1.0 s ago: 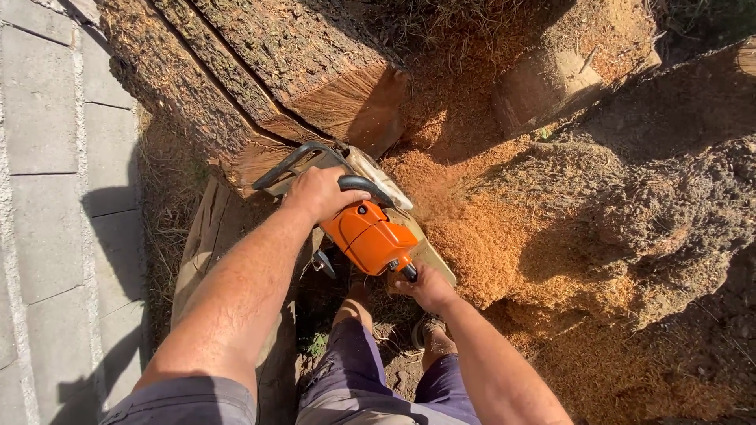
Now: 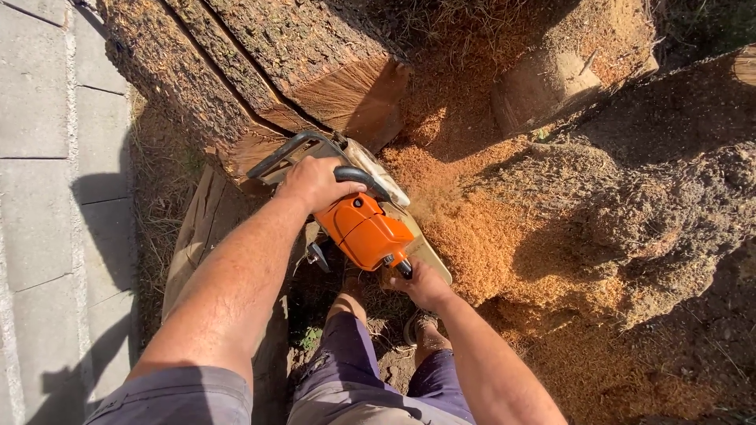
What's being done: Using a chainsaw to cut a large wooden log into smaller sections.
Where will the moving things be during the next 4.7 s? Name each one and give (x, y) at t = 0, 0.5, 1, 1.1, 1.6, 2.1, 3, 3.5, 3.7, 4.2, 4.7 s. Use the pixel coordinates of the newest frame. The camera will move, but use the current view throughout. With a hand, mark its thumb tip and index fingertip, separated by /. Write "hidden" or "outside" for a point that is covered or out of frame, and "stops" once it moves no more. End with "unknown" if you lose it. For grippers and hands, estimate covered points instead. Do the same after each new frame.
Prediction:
left hand: (365, 189)/(344, 181) (362, 188)/(341, 181) (373, 198)/(348, 192) (376, 198)/(350, 192) (379, 199)/(354, 195) (379, 199)/(355, 194) (372, 198)/(351, 192) (363, 199)/(350, 188) (361, 198)/(352, 185) (356, 196)/(349, 185) (355, 195)/(347, 184)
right hand: (389, 281)/(399, 278) (382, 280)/(395, 276) (390, 276)/(401, 270) (394, 276)/(402, 271) (394, 274)/(409, 273) (396, 274)/(410, 272) (389, 276)/(403, 273) (387, 282)/(396, 251) (385, 283)/(391, 253) (385, 284)/(391, 265) (382, 287)/(391, 267)

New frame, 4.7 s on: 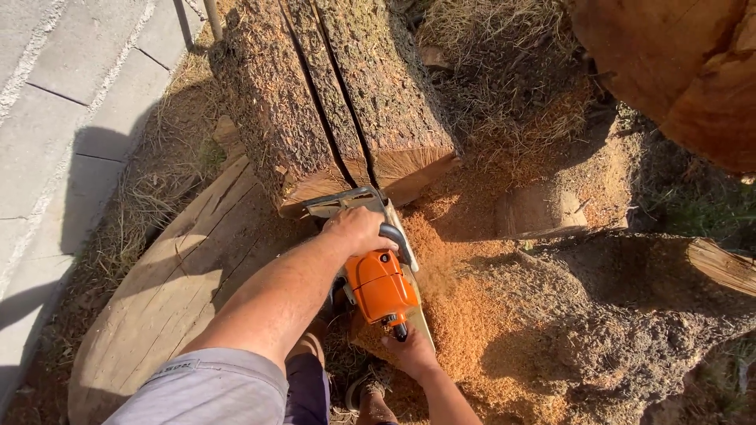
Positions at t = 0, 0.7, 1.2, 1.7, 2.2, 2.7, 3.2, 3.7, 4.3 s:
orange and white chainsaw: (376, 262) (375, 261) (373, 261) (373, 260) (382, 269) (386, 272) (389, 270) (412, 361) (428, 424)
left hand: (396, 251)/(388, 238) (394, 250)/(385, 238) (394, 249)/(383, 236) (393, 249)/(384, 236) (398, 257)/(381, 244) (413, 257)/(390, 244) (413, 259)/(392, 246) (442, 357)/(418, 338) outside/(440, 415)
right hand: (382, 342)/(391, 324) (379, 341)/(401, 315) (379, 340)/(395, 311) (377, 342)/(392, 307) (382, 333)/(397, 335) (387, 332)/(401, 335) (389, 333)/(400, 334) outside/(432, 402) outside

